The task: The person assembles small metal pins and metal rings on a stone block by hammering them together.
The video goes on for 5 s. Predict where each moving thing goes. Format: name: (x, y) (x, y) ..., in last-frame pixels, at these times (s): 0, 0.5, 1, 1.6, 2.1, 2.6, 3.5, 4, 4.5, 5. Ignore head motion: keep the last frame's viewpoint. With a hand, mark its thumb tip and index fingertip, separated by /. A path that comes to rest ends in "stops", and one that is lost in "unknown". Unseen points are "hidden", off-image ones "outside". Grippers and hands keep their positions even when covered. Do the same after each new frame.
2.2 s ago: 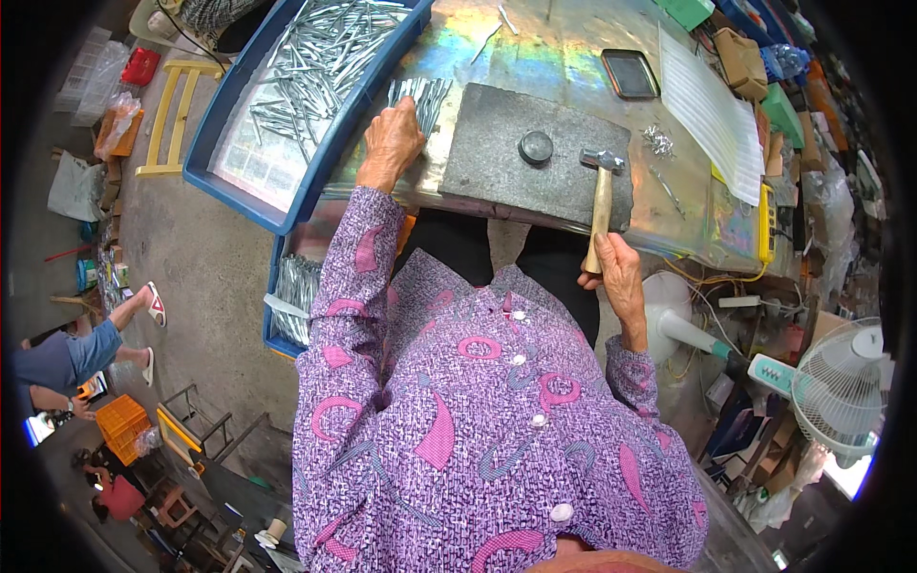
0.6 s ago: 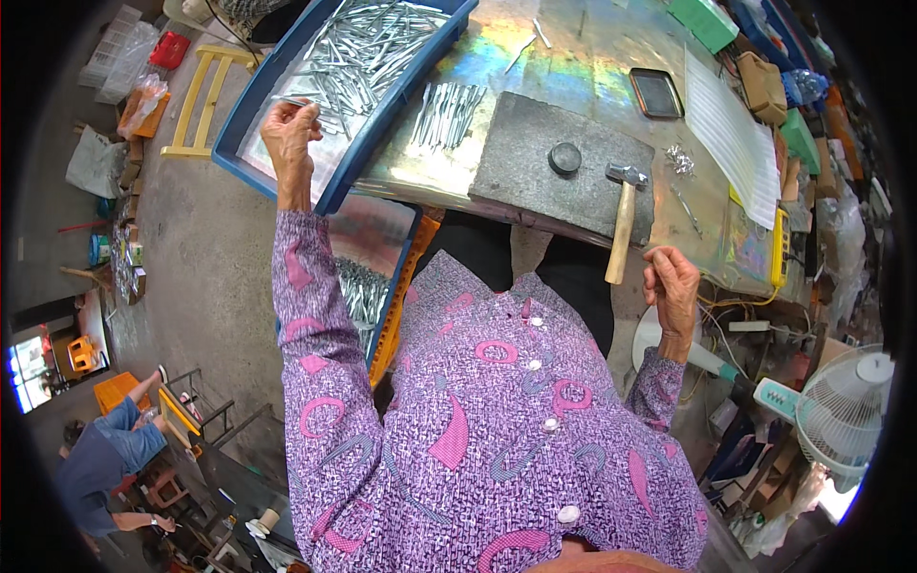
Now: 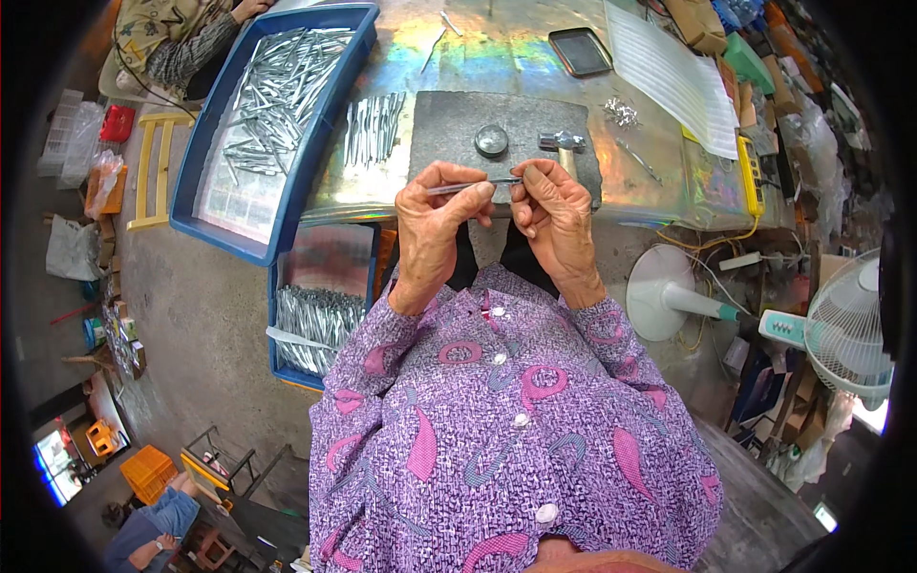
slim silver metal rod: (466, 186) (528, 210) (497, 211) (496, 213) (483, 175) (464, 151) (448, 157) (443, 130) (451, 114) (458, 107)
tiny metal pin: hidden hidden hidden hidden (623, 125) (511, 165) (502, 161) (489, 154) hidden hidden
left hand: (481, 188)/(481, 180) (522, 241)/(523, 229) (507, 230)/(507, 218) (512, 229)/(508, 222) (498, 185)/(497, 183) (471, 148)/(480, 153) (473, 156)/(470, 152) (469, 136)/(463, 130) (476, 122)/(470, 119) (476, 116)/(476, 113)
right hand: (538, 171)/(520, 170) (538, 185)/(536, 181) (648, 124)/(646, 120) (641, 123)/(642, 122) (632, 124)/(629, 122) (531, 154)/(524, 154) (507, 163)/(510, 164) (509, 173)/(495, 152) (516, 179)/(503, 150) (601, 203)/(599, 182)

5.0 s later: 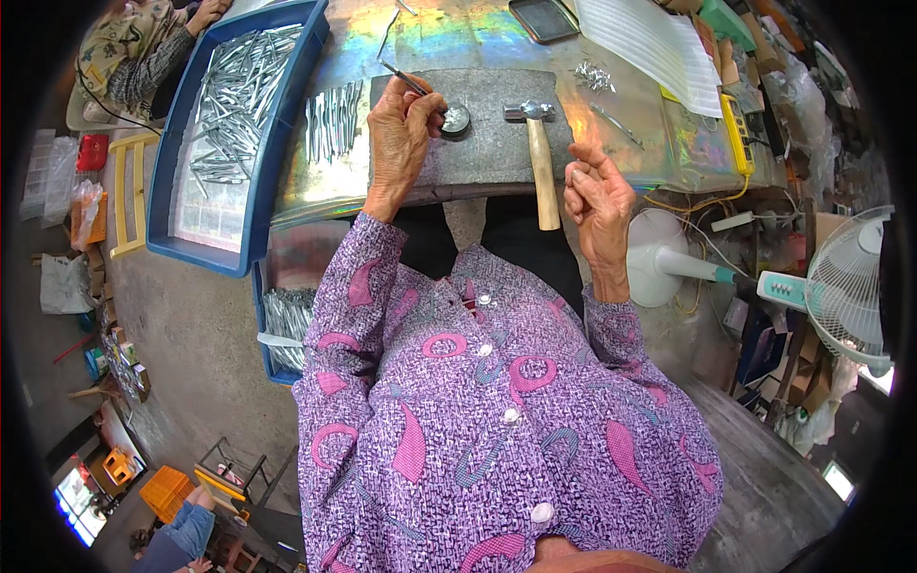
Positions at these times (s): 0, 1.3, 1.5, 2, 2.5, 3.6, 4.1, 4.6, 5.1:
ball-peen hammer with wooden handle: (540, 155) (534, 77) (516, 82) (510, 74) (546, 107) (539, 160) stops
slim silver metal rod: (414, 87) (449, 93) (450, 93) (451, 89) (430, 85) (311, 118) hidden hidden hidden
left hand: (435, 94)/(434, 91) (446, 105)/(448, 101) (447, 106)/(449, 100) (450, 102)/(448, 99) (446, 99)/(444, 97) (319, 139)/(310, 128) (313, 143)/(305, 138) (229, 177)/(228, 169) (249, 161)/(242, 164)
right hand: (578, 172)/(575, 150) (557, 124)/(561, 97) (545, 130)/(553, 106) (539, 116)/(555, 99) (558, 132)/(558, 153) (550, 187)/(551, 211) (561, 192)/(568, 205) (586, 169)/(581, 168) (579, 170)/(572, 170)

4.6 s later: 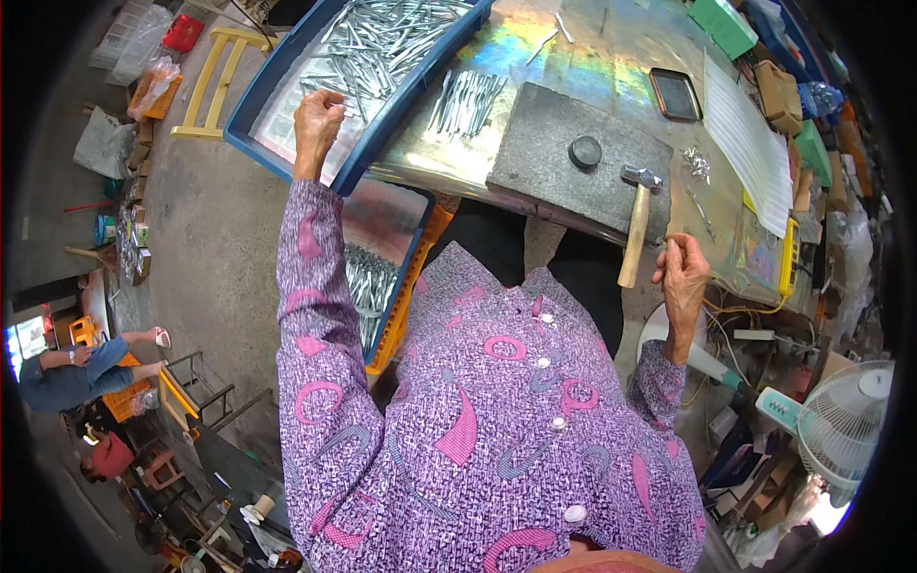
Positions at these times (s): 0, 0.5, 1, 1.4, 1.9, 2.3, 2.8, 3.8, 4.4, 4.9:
slim silver metal rod: hidden (343, 83) (379, 65) (596, 180) (592, 177) (588, 178) (556, 174) (569, 166) (575, 152) (570, 155)
tiny metal pin: hidden hidden hidden hidden hidden hidden hidden (696, 181) (615, 177) (613, 178)
left hand: (340, 107)/(341, 99) (363, 102)/(353, 102) (392, 82)/(389, 83) (556, 176)/(567, 168) (603, 186)/(601, 152) (608, 207)/(607, 198) (575, 194)/(573, 188) (578, 177)/(581, 176) (582, 156)/(590, 160) (575, 157)/(585, 161)
right hand: (671, 242)/(665, 238) (664, 240)/(657, 238) (672, 216)/(666, 210) (631, 195)/(624, 182) (614, 221)/(608, 225) (658, 205)/(653, 204) (696, 180)/(695, 183) (704, 185)/(701, 184) (627, 179)/(623, 175) (618, 183)/(619, 182)

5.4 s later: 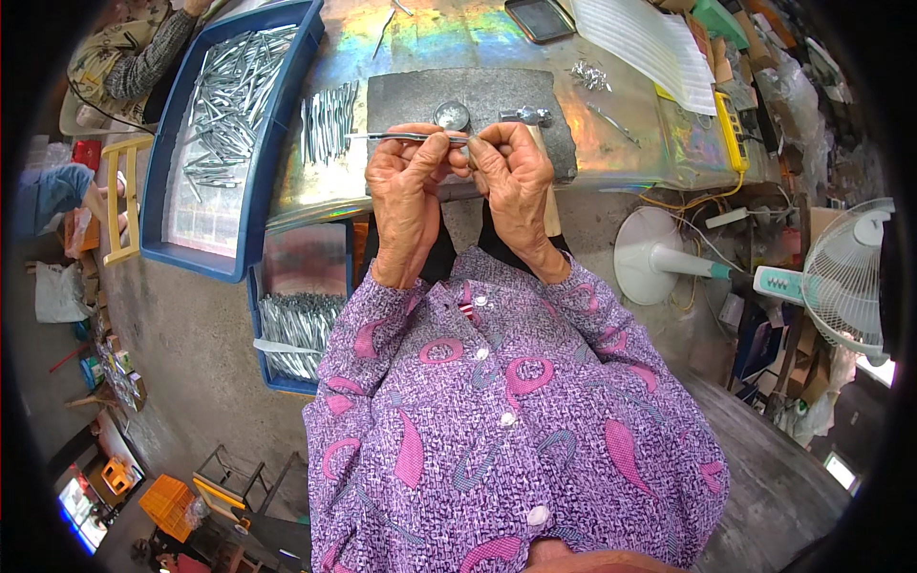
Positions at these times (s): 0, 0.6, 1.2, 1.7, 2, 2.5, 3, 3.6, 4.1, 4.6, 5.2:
ball-peen hammer with wooden handle: (542, 150) (542, 150) (542, 150) (538, 158) (547, 142) (522, 83) (521, 90) (547, 139) (534, 156) stops
slim silver metal rod: (407, 136) (407, 95) (415, 84) (433, 85) (444, 89) (448, 91) (449, 93) (386, 91) (323, 110) (325, 106) hidden
left hand: (437, 136)/(441, 128) (435, 102)/(430, 99) (435, 92)/(434, 88) (441, 96)/(441, 93) (447, 100)/(445, 97) (443, 105)/(445, 98) (446, 105)/(446, 99) (414, 95)/(416, 91) (353, 122)/(346, 110) (344, 131)/(340, 123) (280, 144)/(278, 133)
right hand: (475, 142)/(481, 141) (467, 142)/(452, 123) (565, 156)/(559, 147) (533, 185)/(551, 175) (554, 163)/(546, 174) (547, 129)/(558, 104) (552, 137)/(568, 112) (558, 154)/(548, 177) (547, 177)/(539, 198) (543, 189)/(538, 206) (557, 183)/(551, 205)

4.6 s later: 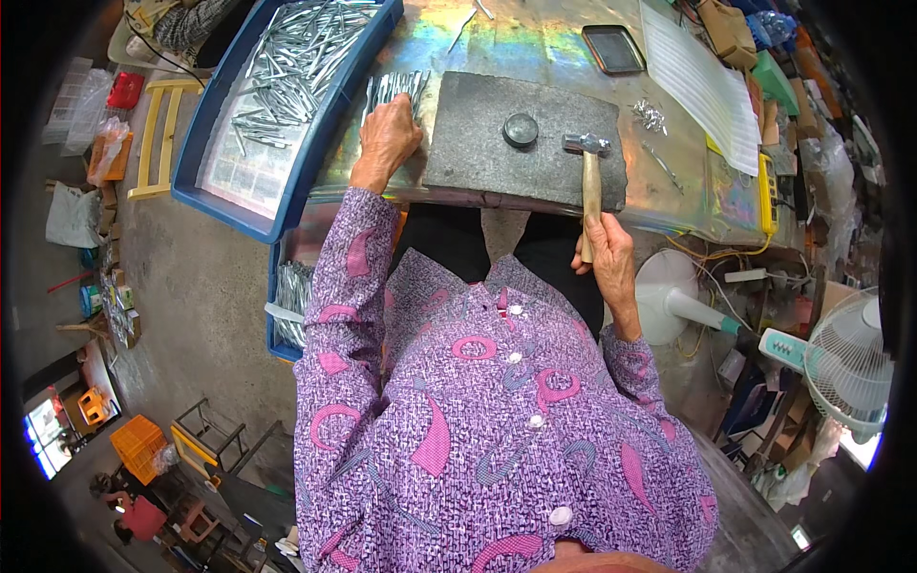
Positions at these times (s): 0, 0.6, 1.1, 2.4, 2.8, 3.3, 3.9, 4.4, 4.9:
slim silver metal rod: hidden hidden (270, 135) (219, 142) (277, 112) (382, 129) (477, 151) (529, 191) (511, 178)
tiny metal pin: hidden hidden hidden hidden hidden hidden hidden (655, 136) (586, 177)
left hand: (407, 118)/(404, 109) (344, 116)/(343, 105) (278, 135)/(279, 132) (242, 141)/(239, 134) (288, 123)/(291, 104) (397, 141)/(396, 118) (484, 167)/(488, 143) (544, 210)/(545, 195) (537, 197)/(538, 185)
right hand: (591, 217)/(582, 232) (604, 214)/(594, 233) (610, 212)/(602, 230) (669, 137)/(667, 136) (668, 131)/(668, 133) (669, 128)/(669, 133) (675, 139)/(680, 149) (665, 148)/(663, 139) (596, 182)/(596, 175)

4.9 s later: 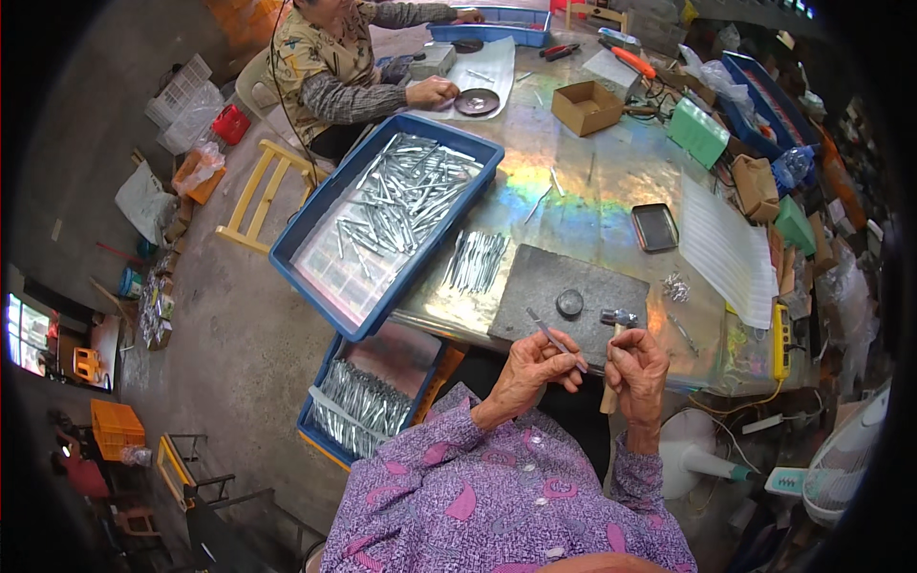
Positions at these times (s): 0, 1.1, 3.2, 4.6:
tiny metal pin: (610, 344) (585, 353) (580, 364) (578, 369)
right hand: (617, 348)/(618, 342) (594, 350)/(591, 347) (587, 362)/(584, 363) (588, 365)/(584, 366)

